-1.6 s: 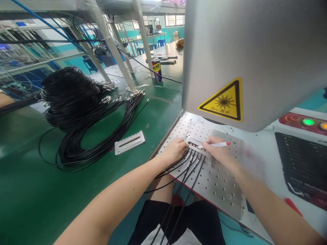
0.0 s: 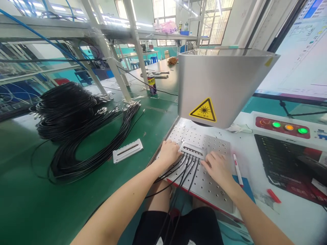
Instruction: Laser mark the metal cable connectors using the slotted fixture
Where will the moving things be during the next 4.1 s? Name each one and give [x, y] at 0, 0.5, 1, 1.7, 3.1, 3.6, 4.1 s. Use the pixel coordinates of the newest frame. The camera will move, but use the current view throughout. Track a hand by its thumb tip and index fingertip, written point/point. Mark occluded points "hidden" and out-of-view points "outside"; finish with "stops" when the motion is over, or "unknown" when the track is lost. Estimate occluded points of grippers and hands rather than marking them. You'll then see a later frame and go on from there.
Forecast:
bunch of black cables with metal connectors: [180, 177] [184, 175] [184, 175] [184, 175] [184, 175] [174, 172] [176, 182]
left hand: [181, 153]/[176, 153] [167, 145]/[164, 147] [161, 144]/[161, 144] [161, 144]/[161, 144] [167, 148]/[168, 146] [205, 167]/[203, 161] [186, 148]/[187, 136]
right hand: [204, 159]/[208, 164] [240, 168]/[239, 168] [251, 172]/[248, 172] [252, 173]/[249, 173] [232, 168]/[230, 160] [207, 158]/[201, 148] [197, 153]/[194, 141]

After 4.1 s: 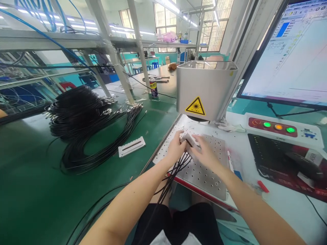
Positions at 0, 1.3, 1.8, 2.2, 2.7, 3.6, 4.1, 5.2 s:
grooved metal fixture base: [190, 141] [188, 149] [190, 148] stops
bunch of black cables with metal connectors: [175, 171] [179, 170] [180, 169] [185, 167] [185, 167] [185, 167] [185, 167] [179, 174]
left hand: [184, 143]/[185, 133] [177, 149]/[179, 151] [179, 149]/[179, 149] [165, 145]/[165, 143] [160, 146]/[159, 142] [160, 146]/[160, 142] [160, 146]/[160, 142] [186, 150]/[181, 149]
right hand: [193, 148]/[191, 137] [198, 154]/[197, 154] [199, 154]/[199, 154] [230, 165]/[227, 160] [241, 169]/[238, 165] [242, 170]/[237, 166] [242, 170]/[237, 167] [200, 156]/[199, 146]

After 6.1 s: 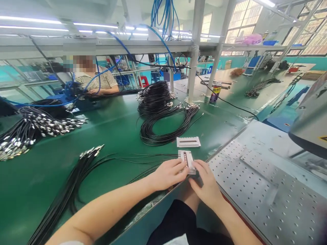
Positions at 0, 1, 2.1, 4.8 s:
slotted metal fixture cover: [186, 161] [190, 142] stops
bunch of black cables with metal connectors: [141, 165] [143, 163] [153, 163] outside
left hand: [183, 173]/[188, 171] [181, 178]/[181, 179] [173, 158]/[168, 156] outside
right hand: [193, 175]/[193, 162] [189, 128]/[189, 132] [190, 182]/[189, 152] unknown

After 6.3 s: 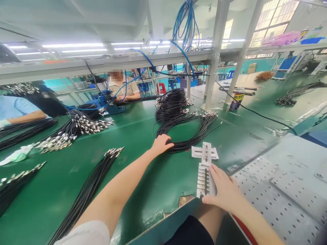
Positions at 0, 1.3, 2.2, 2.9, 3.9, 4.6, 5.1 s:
bunch of black cables with metal connectors: hidden hidden hidden hidden [177, 133] [176, 89] [185, 86]
left hand: [172, 144]/[170, 139] [199, 152]/[198, 151] [190, 146]/[192, 141] [176, 136]/[175, 138] [178, 146]/[177, 145] [181, 149]/[183, 146] [167, 137]/[166, 133]
right hand: [207, 196]/[209, 167] [202, 173]/[206, 162] [202, 169]/[206, 159] [210, 172]/[208, 161] [184, 129]/[184, 130] [190, 87]/[184, 86] [202, 84]/[197, 81]

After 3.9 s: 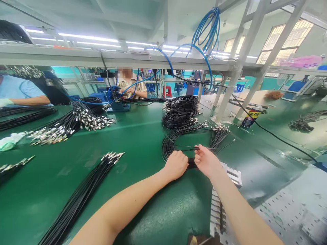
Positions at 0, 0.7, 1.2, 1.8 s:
bunch of black cables with metal connectors: [190, 149] [200, 100] [214, 99] [185, 166]
left hand: [188, 163]/[186, 161] [191, 168]/[193, 163] [175, 148]/[174, 143] [179, 153]/[173, 153]
right hand: [199, 145]/[198, 147] [216, 101]/[211, 99] [236, 100]/[233, 96] [209, 158]/[205, 162]

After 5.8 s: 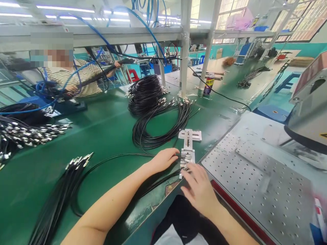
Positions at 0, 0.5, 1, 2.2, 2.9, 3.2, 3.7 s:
right hand: [183, 183]/[180, 171] [192, 173]/[192, 157] [202, 157]/[193, 150] [203, 158]/[191, 150] [200, 157]/[190, 154] [198, 156]/[189, 154] [205, 161]/[192, 154]

